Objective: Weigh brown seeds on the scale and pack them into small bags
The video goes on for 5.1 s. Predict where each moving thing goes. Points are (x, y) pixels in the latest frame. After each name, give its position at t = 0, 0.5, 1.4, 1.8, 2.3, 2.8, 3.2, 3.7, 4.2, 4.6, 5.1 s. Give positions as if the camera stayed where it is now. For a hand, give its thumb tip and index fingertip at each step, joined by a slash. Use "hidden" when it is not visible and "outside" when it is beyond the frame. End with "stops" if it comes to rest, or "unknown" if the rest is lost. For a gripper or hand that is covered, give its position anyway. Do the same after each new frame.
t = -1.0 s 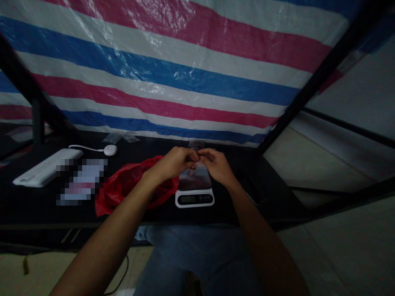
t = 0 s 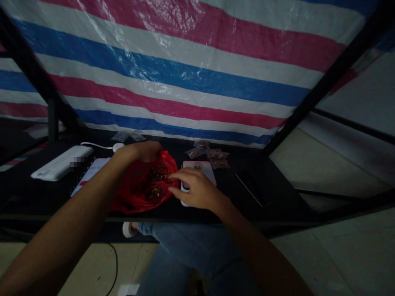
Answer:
red plastic bag of seeds: (147, 183) (137, 171) (143, 175) stops
left hand: (158, 158)/(160, 158) (153, 148)/(160, 149) unknown
right hand: (169, 188)/(165, 181) (165, 180)/(160, 180) (159, 178)/(158, 176) (161, 176)/(157, 176) (163, 172)/(160, 172) (174, 161)/(170, 158) (199, 165)/(194, 162) (197, 165)/(192, 167) (197, 165)/(195, 165) (202, 155)/(199, 157) (203, 165)/(200, 165)

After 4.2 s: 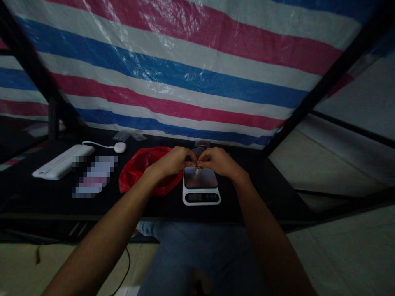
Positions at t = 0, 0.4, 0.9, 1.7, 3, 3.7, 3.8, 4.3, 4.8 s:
small clear zip bag: (202, 143) (202, 143) (202, 143) (202, 143) (205, 148) (188, 140) (186, 149) (192, 166) (190, 166)
left hand: (195, 165)/(198, 164) (198, 162)/(200, 163) (202, 163)/(206, 164) (202, 166)/(208, 167) (207, 153)/(205, 150) (192, 143)/(194, 134) (188, 154)/(192, 146) (193, 170)/(196, 156) (197, 172)/(197, 155)
right hand: (198, 165)/(197, 165) (204, 155)/(201, 157) (205, 165)/(202, 165) (205, 166)/(203, 166) (213, 157)/(209, 156) (201, 171)/(201, 160) (199, 172)/(199, 162) (202, 168)/(201, 162) (200, 170)/(197, 162)

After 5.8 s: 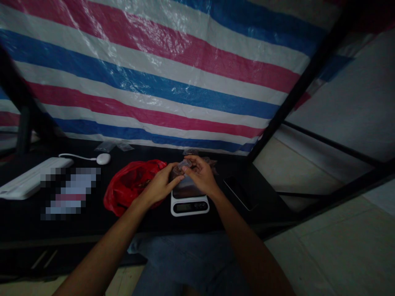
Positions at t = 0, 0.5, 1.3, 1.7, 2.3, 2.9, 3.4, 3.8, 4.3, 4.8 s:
small clear zip bag: (182, 169) (183, 176) (180, 175) (180, 175) (180, 177) (176, 177) (179, 171) (184, 161) hidden hidden
small portion of brown seeds: (177, 172) (175, 172) (177, 177) (178, 177) (176, 178) (175, 180) (179, 175) hidden hidden hidden
left hand: (183, 176)/(181, 165) (181, 175)/(178, 162) (177, 168)/(177, 161) (178, 168)/(178, 169) (182, 172)/(181, 174) (176, 169)/(177, 173) (173, 169)/(173, 166) (120, 203)/(145, 190) (126, 202)/(133, 206) (135, 192)/(124, 211)
right hand: (182, 168)/(183, 159) (188, 181)/(187, 171) (189, 167)/(188, 170) (187, 168)/(186, 171) (181, 172)/(182, 174) (183, 173)/(183, 175) (185, 164)/(186, 168) (178, 159)/(180, 157) (168, 158)/(160, 150) (166, 160)/(158, 156)

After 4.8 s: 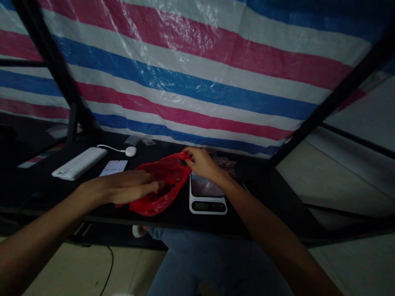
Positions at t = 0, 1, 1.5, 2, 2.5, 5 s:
small clear zip bag: hidden (224, 161) (209, 175) (200, 179) (201, 176) (167, 166)
left hand: (159, 186)/(149, 202) (185, 171)/(185, 173) (206, 171)/(203, 178) (206, 179)/(198, 181) (195, 172)/(191, 177) (164, 164)/(165, 166)
right hand: (187, 157)/(180, 153) (233, 159)/(229, 160) (212, 167)/(208, 167) (195, 180)/(199, 184) (205, 174)/(211, 179) (218, 165)/(219, 171)

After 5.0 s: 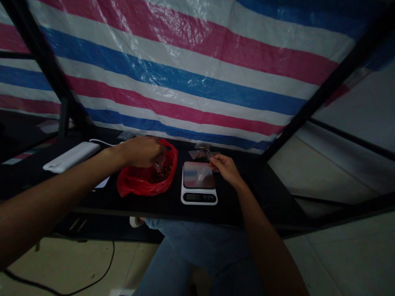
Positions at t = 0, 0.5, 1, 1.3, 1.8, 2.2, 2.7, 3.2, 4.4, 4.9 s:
small clear zip bag: (159, 160) (160, 158) (170, 149) (197, 144) hidden hidden hidden hidden (185, 154) (185, 154)
small clear zip bag: (217, 166) (217, 166) (220, 164) (219, 155) (205, 154) (200, 164) (200, 168) (200, 170) (158, 161) (159, 161)
left hand: (156, 157)/(158, 159) (152, 153)/(162, 156) (169, 142)/(172, 141) (192, 146)/(194, 139) (206, 154)/(202, 158) (203, 167)/(198, 168) (208, 169)/(199, 174) (198, 170)/(193, 175) (156, 166)/(158, 160) (156, 169)/(153, 164)
right hand: (209, 158)/(210, 165) (218, 163)/(215, 156) (218, 165)/(217, 162) (221, 157)/(219, 154) (209, 158)/(206, 152) (201, 161)/(202, 166) (198, 167)/(200, 172) (200, 170)/(203, 176) (212, 156)/(212, 163) (212, 157)/(212, 161)

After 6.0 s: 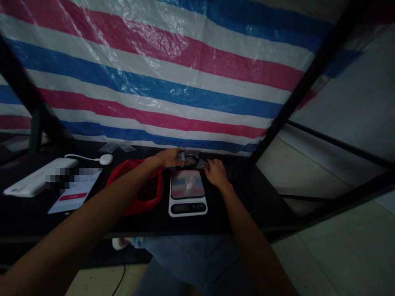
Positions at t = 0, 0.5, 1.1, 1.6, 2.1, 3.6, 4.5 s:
small clear zip bag: (180, 158) (176, 158) (168, 159) stops
small clear zip bag: (203, 164) (201, 159) (181, 175) (183, 181) (180, 181) (141, 174) (144, 167)
left hand: (184, 165)/(185, 155) (195, 152)/(190, 158) (185, 182)/(182, 183) (183, 187)/(180, 189) (188, 187)/(185, 173) (142, 171)/(144, 169) (144, 175)/(152, 165)
right hand: (205, 169)/(205, 161) (203, 164)/(203, 158) (188, 181)/(190, 181) (186, 187)/(191, 192) (185, 180)/(186, 188) unknown

